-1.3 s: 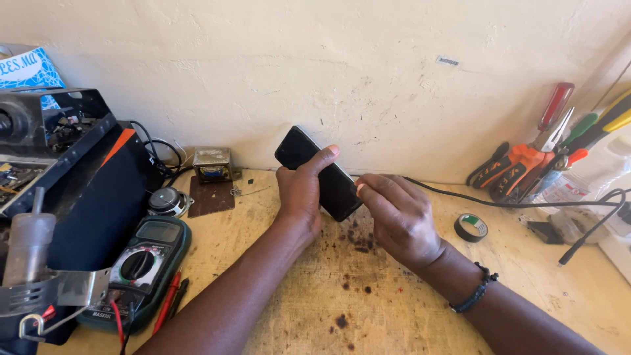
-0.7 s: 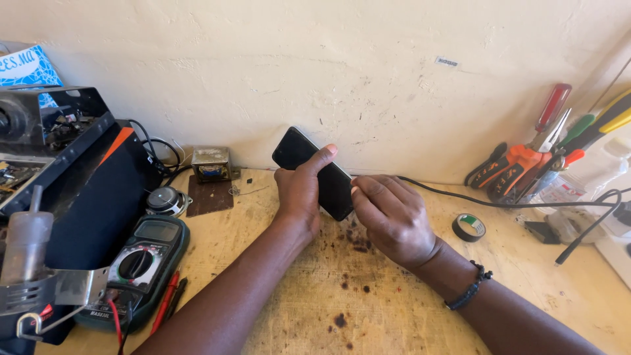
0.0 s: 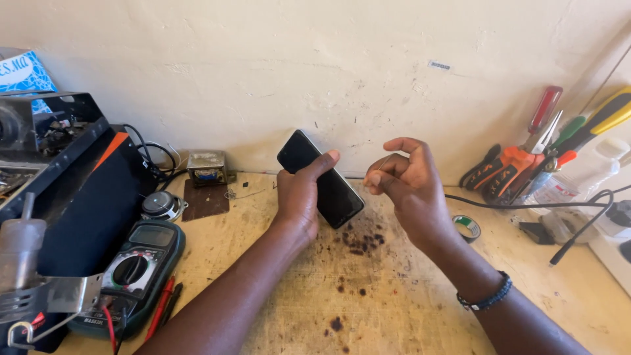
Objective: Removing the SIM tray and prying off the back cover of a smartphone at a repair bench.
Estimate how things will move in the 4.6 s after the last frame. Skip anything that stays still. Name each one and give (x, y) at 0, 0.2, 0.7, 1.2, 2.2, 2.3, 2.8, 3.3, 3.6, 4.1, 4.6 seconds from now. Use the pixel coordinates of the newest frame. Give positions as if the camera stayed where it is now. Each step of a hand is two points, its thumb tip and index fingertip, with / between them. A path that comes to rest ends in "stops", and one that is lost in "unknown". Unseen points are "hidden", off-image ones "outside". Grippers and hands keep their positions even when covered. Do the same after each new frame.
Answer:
orange plastic pry tool: (564, 159) (564, 159) (564, 159) (564, 159) (564, 159) (564, 159) (564, 159) (564, 159) (564, 159) (564, 159) (499, 161)
thin metal SIM ejector pin: hidden (371, 163) (362, 192) hidden hidden hidden hidden hidden hidden hidden (380, 210)
left hand: (346, 148)/(314, 160) (346, 146)/(314, 157) (356, 152)/(320, 151) (354, 148)/(316, 150) (355, 148)/(307, 151) (357, 148)/(307, 152) (356, 150)/(307, 155) (356, 154)/(303, 157) (356, 153)/(303, 154) (365, 158)/(320, 155) (352, 164)/(335, 164)
right hand: (375, 174)/(388, 149) (369, 185)/(364, 175) (371, 193)/(364, 190) (359, 195)/(348, 187) (360, 195)/(350, 194) (359, 194)/(350, 192) (366, 194)/(355, 198) (363, 197)/(349, 193) (353, 193)/(348, 187) (350, 180)/(343, 172) (504, 158)/(504, 146)

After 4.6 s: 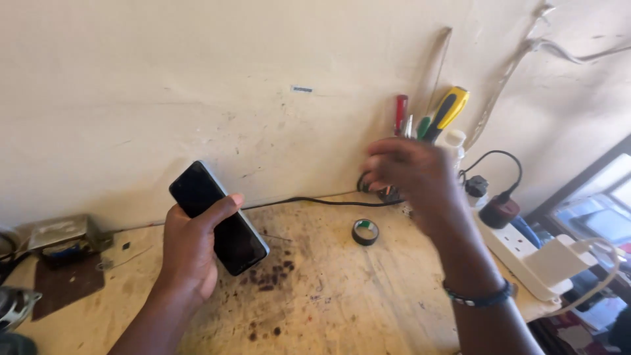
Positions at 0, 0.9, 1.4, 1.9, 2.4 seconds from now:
orange plastic pry tool: (372, 167) (281, 190) (278, 192) (277, 195) (265, 209)
right hand: (370, 165)/(369, 153) (276, 186)/(287, 166) (273, 194)/(277, 180) (270, 203)/(279, 183) (256, 218)/(268, 203)

